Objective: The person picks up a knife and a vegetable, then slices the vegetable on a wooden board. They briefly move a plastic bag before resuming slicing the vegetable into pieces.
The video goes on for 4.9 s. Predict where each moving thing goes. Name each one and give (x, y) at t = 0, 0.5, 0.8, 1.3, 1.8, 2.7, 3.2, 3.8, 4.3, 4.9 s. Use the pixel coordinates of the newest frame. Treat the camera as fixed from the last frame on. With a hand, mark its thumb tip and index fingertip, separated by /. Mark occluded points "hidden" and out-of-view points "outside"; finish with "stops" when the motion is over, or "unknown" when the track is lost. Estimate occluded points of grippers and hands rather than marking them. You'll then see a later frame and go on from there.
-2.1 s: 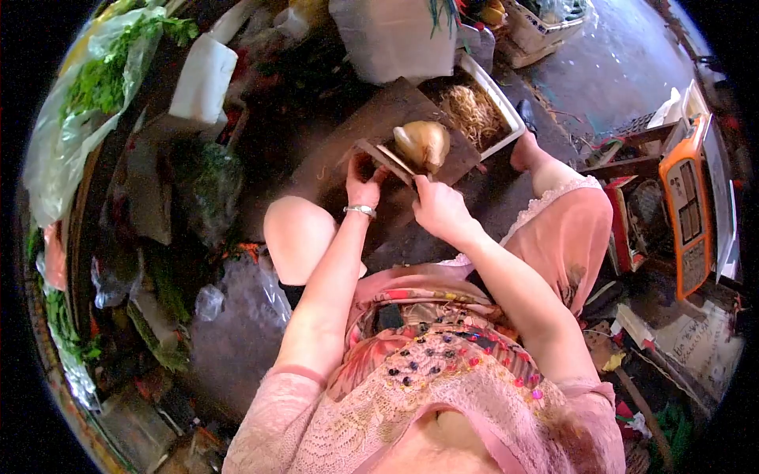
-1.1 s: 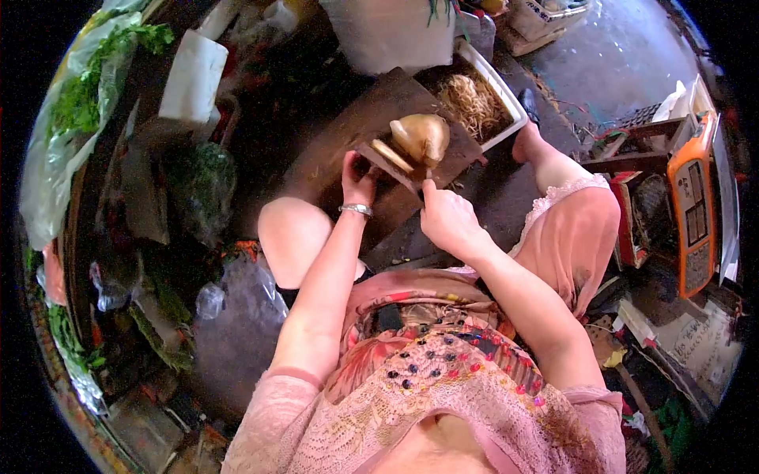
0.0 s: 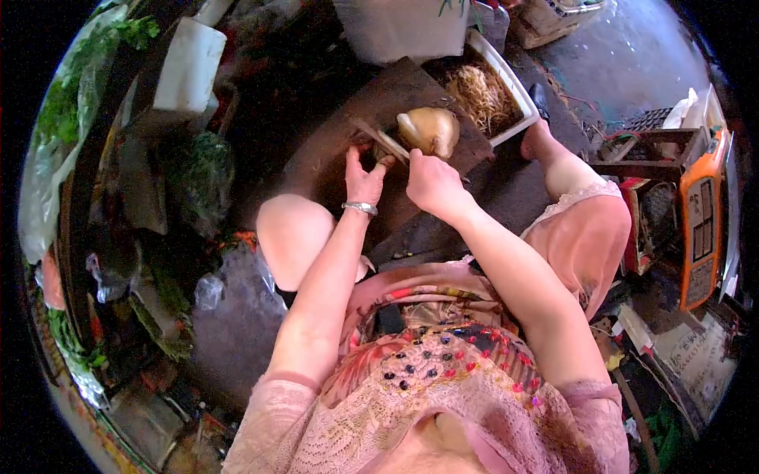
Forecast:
cleaver with dark blade: (385, 142) (405, 154) (402, 171) (407, 176) (394, 158) (395, 148) (413, 184) (393, 160) (380, 142) (392, 152)
right hand: (418, 173)/(419, 166) (422, 179)/(426, 149) (438, 215)/(440, 196) (449, 215)/(450, 201) (432, 191)/(431, 179) (423, 183)/(427, 167) (451, 226)/(453, 210) (432, 194)/(432, 183) (413, 175)/(415, 167) (425, 193)/(425, 166)

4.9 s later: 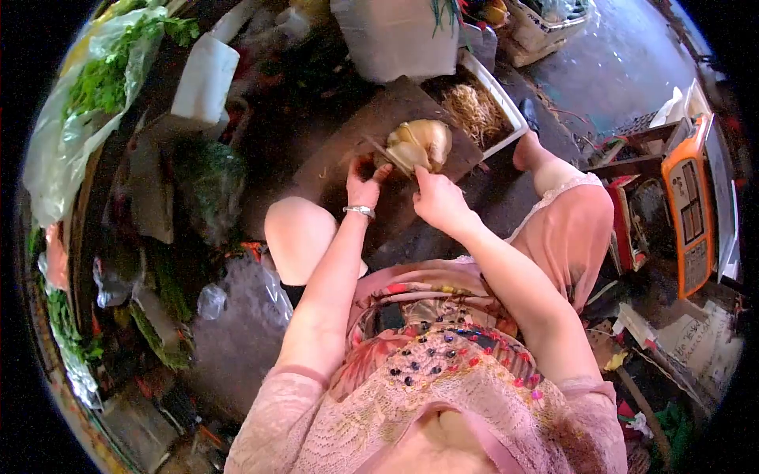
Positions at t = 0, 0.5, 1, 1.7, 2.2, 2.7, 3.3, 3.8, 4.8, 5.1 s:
cleaver with dark blade: (391, 158) (401, 167) (406, 154) (409, 185) (398, 174) (387, 159) (396, 154) (397, 163) (396, 146) (404, 146)
right hand: (421, 193)/(421, 170) (436, 203)/(436, 184) (427, 184)/(425, 165) (446, 223)/(446, 203) (437, 206)/(437, 195) (418, 184)/(419, 177) (417, 176)/(418, 162) (429, 197)/(428, 179) (414, 181)/(415, 147) (419, 183)/(417, 165)

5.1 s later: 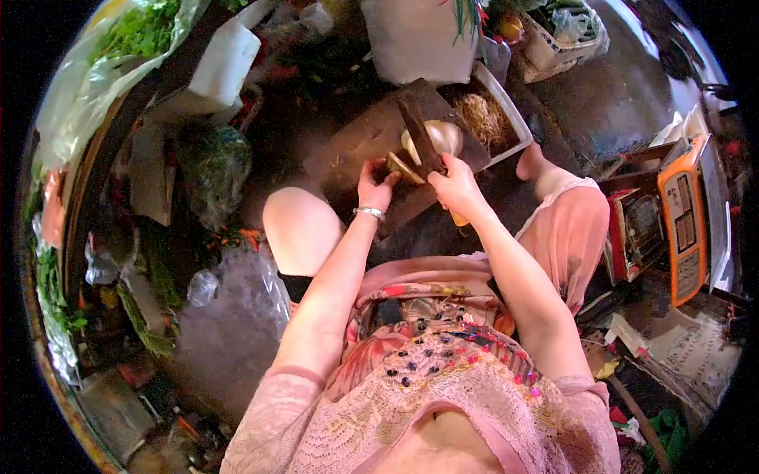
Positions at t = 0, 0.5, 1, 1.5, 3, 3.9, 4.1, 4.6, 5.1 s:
cleaver with dark blade: (421, 140) (414, 181) (411, 183) (414, 186) (408, 175) (416, 149) (412, 158) (411, 182) (417, 187)
right hand: (432, 176)/(430, 160) (439, 213)/(441, 197) (443, 221)/(443, 202) (446, 224)/(446, 206) (441, 205)/(439, 196) (427, 180)/(427, 164) (426, 186)/(428, 168) (439, 218)/(440, 200) (451, 222)/(452, 210)

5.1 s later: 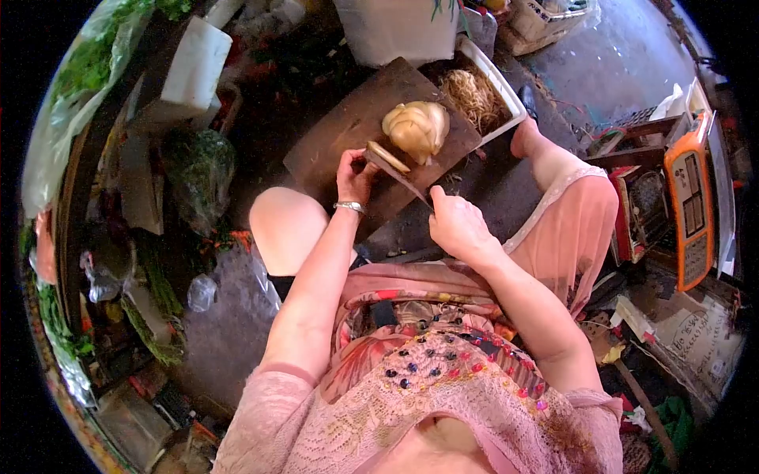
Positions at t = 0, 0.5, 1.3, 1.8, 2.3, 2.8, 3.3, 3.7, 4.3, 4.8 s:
cleaver with dark blade: (401, 178) (386, 163) (380, 145) (390, 164) (401, 178) (380, 156) (384, 153) (402, 139) (392, 174) (395, 173)
brownish vegetable chunk: (378, 168) (376, 163) (377, 157) (379, 163) (379, 165) (374, 164) (377, 159) (383, 153) (377, 169) (378, 168)
right hand: (440, 213)/(441, 200) (426, 194)/(424, 183) (410, 172)/(411, 167) (421, 196)/(425, 187) (445, 215)/(444, 205) (417, 185)/(417, 178) (416, 180)/(415, 174) (419, 172)/(423, 166) (433, 213)/(436, 204) (438, 209)/(438, 200)

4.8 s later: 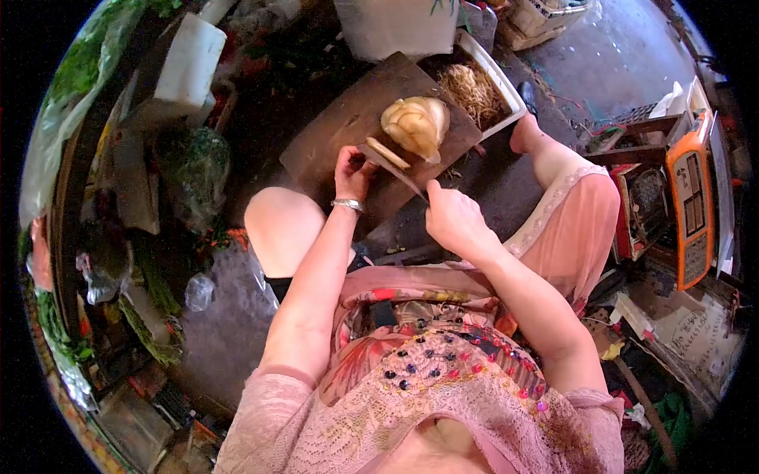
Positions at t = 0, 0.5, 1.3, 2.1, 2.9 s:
cleaver with dark blade: (395, 171) (376, 150) (378, 140) (389, 168) (392, 171)
right hand: (439, 207)/(439, 198) (408, 175)/(408, 168) (406, 169)/(408, 164) (426, 207)/(425, 187) (438, 208)/(435, 196)

